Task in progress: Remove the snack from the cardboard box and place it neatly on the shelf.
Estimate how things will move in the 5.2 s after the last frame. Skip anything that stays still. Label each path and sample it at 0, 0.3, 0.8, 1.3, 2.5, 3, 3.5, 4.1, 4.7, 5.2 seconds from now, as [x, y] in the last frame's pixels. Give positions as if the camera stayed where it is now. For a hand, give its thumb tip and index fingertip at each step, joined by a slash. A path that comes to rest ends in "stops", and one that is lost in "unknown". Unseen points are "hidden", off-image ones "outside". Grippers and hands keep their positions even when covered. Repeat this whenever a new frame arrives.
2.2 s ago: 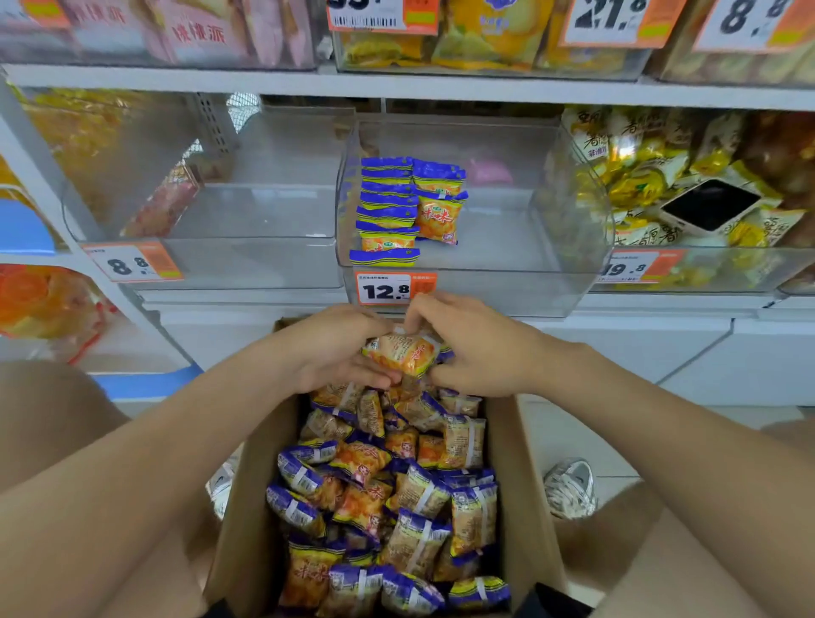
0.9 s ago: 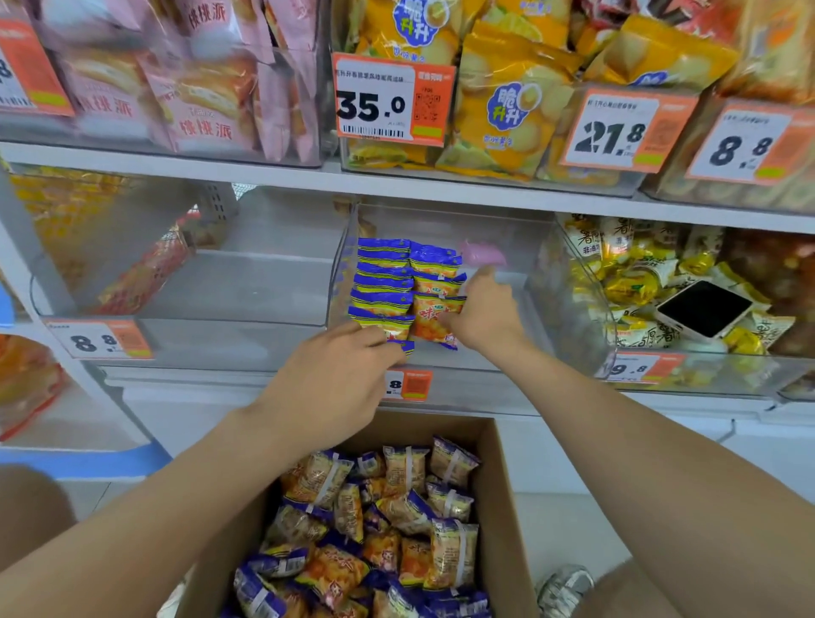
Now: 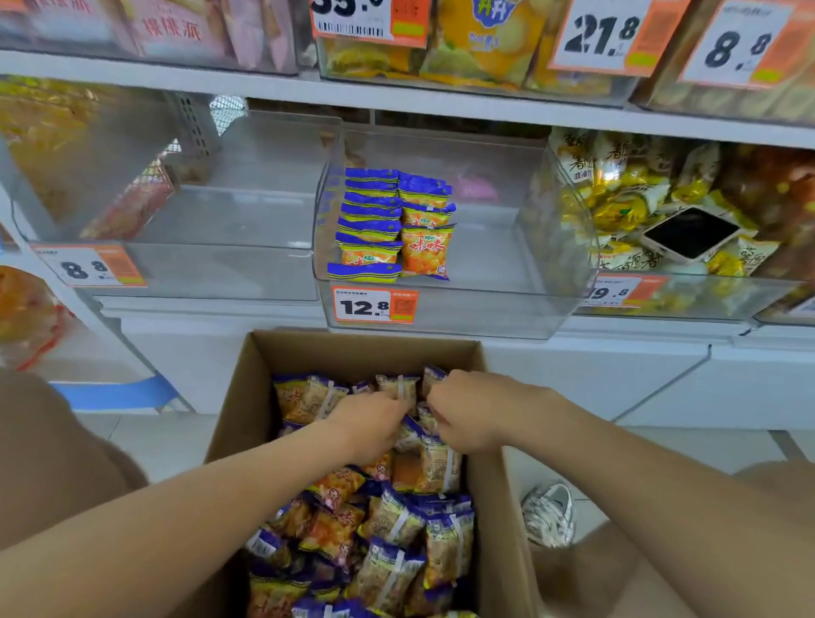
orange snack packet with blue ends: hidden hidden [439, 346] [445, 235] [422, 250] stops
orange snack packet with blue ends: hidden hidden hidden hidden hidden hidden [364, 397] [401, 284] [426, 278] [426, 269]
left hand: [394, 429]/[411, 401] [386, 424]/[404, 414] [410, 323]/[416, 341] [395, 257]/[391, 234] [342, 370]/[338, 361] [265, 531]/[288, 493] [356, 365]/[339, 391] [370, 271]/[386, 287] [344, 306]/[368, 280] [350, 411]/[352, 414]
right hand: [451, 419]/[461, 426] [461, 415]/[468, 423] [433, 377]/[431, 331] [454, 245]/[470, 211] [423, 292]/[423, 304] [385, 443]/[385, 445] [408, 423]/[373, 376] [409, 288]/[408, 257] [433, 276]/[441, 253] [377, 396]/[374, 402]

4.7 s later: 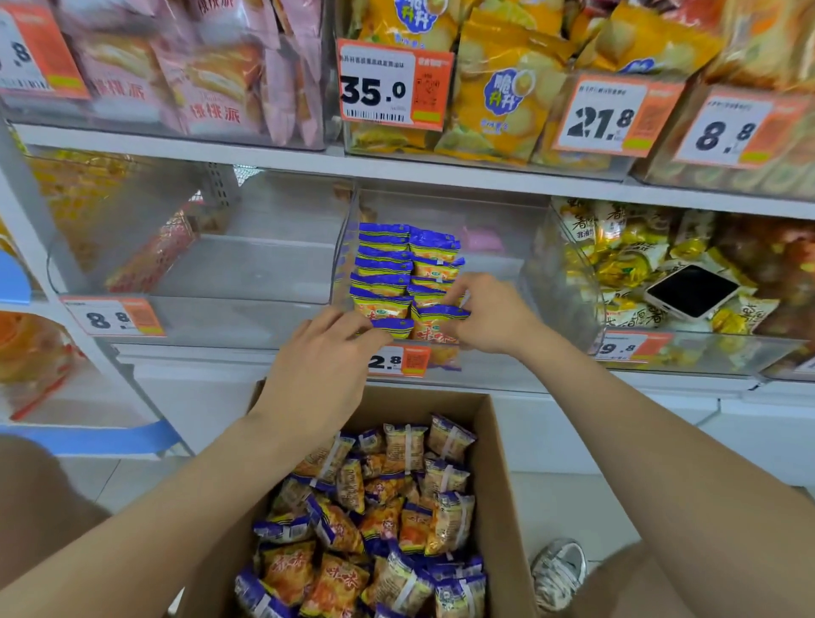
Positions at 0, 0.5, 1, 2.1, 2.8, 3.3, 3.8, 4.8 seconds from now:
orange snack packet with blue ends: hidden hidden hidden [478, 273] [437, 346] [442, 350] stops
left hand: [358, 360]/[382, 336] [360, 467]/[362, 470] [354, 514]/[351, 498] [387, 316]/[395, 289] [380, 340]/[395, 325] [385, 433]/[387, 430] outside/[304, 580] [394, 405]/[407, 393]
right hand: [444, 330]/[452, 308] [392, 456]/[388, 462] [409, 476]/[410, 476] [491, 278]/[487, 239] [444, 341]/[463, 316] [410, 443]/[399, 452] [410, 548]/[413, 562] [422, 386]/[425, 368]

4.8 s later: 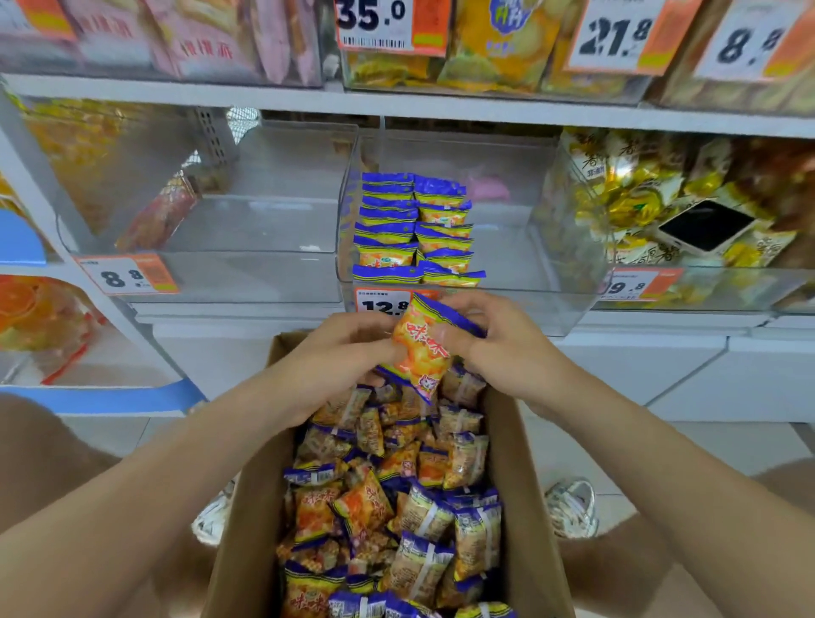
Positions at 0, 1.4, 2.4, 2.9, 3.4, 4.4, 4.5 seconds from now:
orange snack packet with blue ends: [427, 344] [480, 204] [486, 189] stops
orange snack packet with blue ends: hidden hidden [433, 520] [447, 384] [465, 270] [483, 216] [482, 215]
left hand: [406, 345]/[419, 332] [457, 262]/[448, 242] [428, 511]/[416, 502] [425, 370]/[428, 374] [441, 287]/[442, 272] [440, 258]/[453, 259] [439, 258]/[451, 260]
right hand: [433, 326]/[436, 309] [488, 215]/[497, 209] [464, 413]/[469, 423] [477, 440]/[457, 361] [484, 236]/[480, 240] [492, 213]/[519, 191] [489, 217]/[501, 215]

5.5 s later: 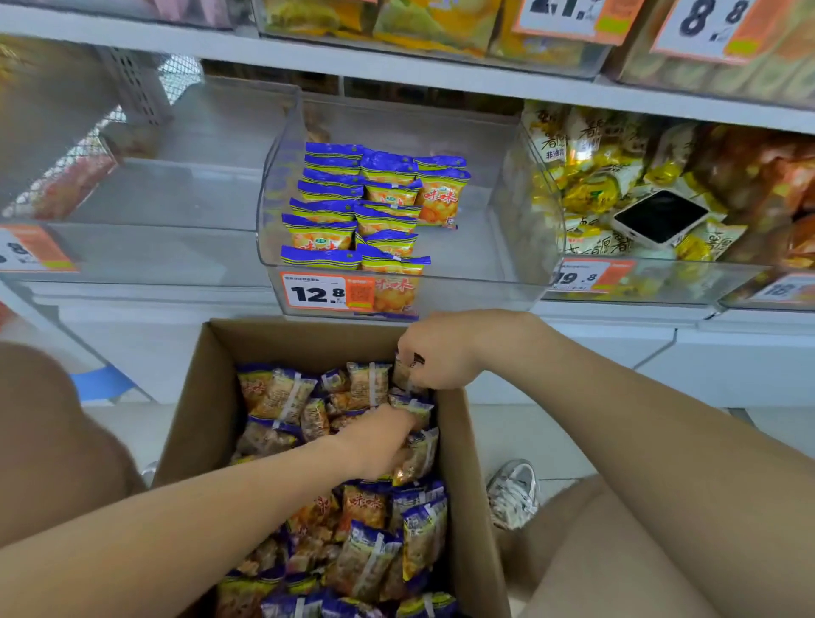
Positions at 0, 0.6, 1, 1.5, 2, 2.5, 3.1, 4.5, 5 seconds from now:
orange snack packet with blue ends: [415, 456] [398, 368] [408, 291] [453, 201] [438, 210] [438, 202] [437, 188] stops
orange snack packet with blue ends: hidden hidden hidden hidden hidden hidden hidden [414, 171] [434, 219]
left hand: [407, 447]/[410, 431] [375, 342]/[378, 362] [394, 274]/[391, 266] [391, 256]/[388, 231] [388, 266]/[395, 246] [390, 292]/[379, 278] [277, 414]/[318, 373] [363, 233]/[363, 215] [377, 261]/[376, 269]
right hand: [422, 368]/[439, 372] [412, 388]/[407, 331] [411, 302]/[406, 251] [449, 208]/[482, 175] [444, 214]/[469, 178] [421, 225]/[402, 219] [395, 402]/[395, 402] [428, 200]/[451, 177] [446, 233]/[452, 199]

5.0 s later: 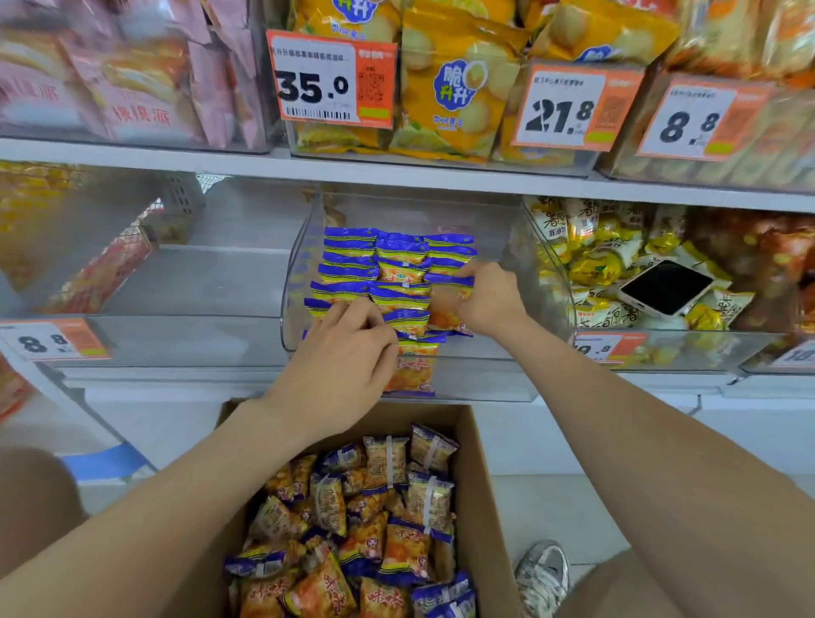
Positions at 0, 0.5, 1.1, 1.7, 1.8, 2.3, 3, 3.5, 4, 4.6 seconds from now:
orange snack packet with blue ends: hidden hidden hidden [404, 487] [408, 463] [420, 353] [458, 324] stops
left hand: [395, 344]/[393, 349] [395, 392]/[380, 386] [312, 505]/[345, 479] [398, 440]/[394, 440] [399, 406]/[399, 406] [404, 333]/[398, 306] [387, 361]/[406, 344] [378, 363]/[389, 346] [399, 459]/[414, 438] [409, 462]/[420, 450]
right hand: [459, 308]/[463, 275] [460, 299]/[456, 295] [439, 482]/[448, 492] [433, 530]/[419, 421] [421, 509]/[415, 409] [426, 354]/[432, 301] [460, 332]/[466, 295] [485, 311]/[478, 323] [470, 464]/[491, 478] [492, 453]/[489, 460]

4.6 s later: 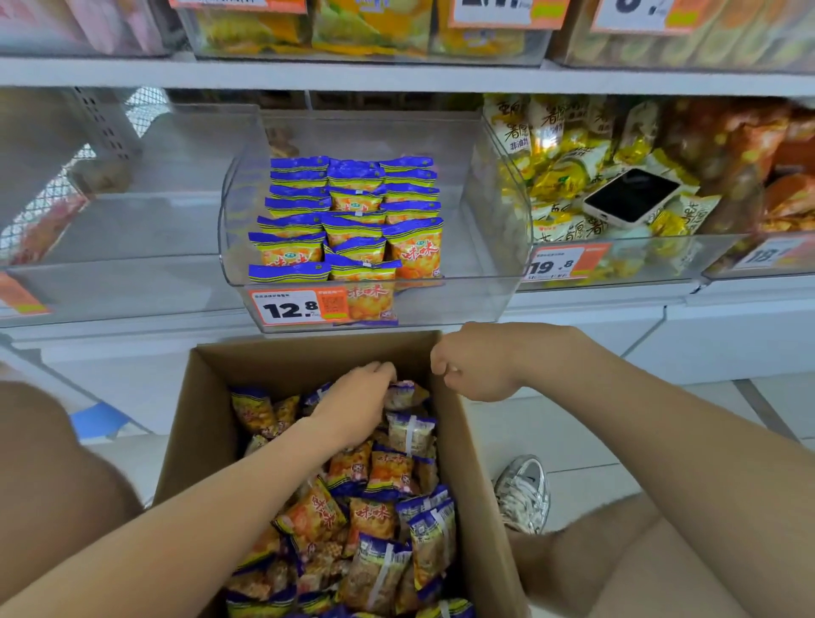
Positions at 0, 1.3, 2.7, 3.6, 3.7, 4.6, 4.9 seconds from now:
orange snack packet with blue ends: hidden [422, 230] [412, 256] stops
orange snack packet with blue ends: hidden hidden hidden [416, 387] [408, 371] [434, 265] [422, 288]
left hand: [382, 393]/[392, 381] [382, 248]/[377, 214] [369, 421]/[369, 422] [387, 351]/[390, 363] [371, 329]/[376, 339] [362, 301]/[374, 253] [355, 301]/[359, 259]
right hand: [456, 373]/[455, 381] [430, 242]/[432, 201] [409, 391]/[399, 402] [457, 415]/[412, 332] [444, 408]/[396, 318] [447, 256]/[439, 241] [434, 261]/[433, 262]

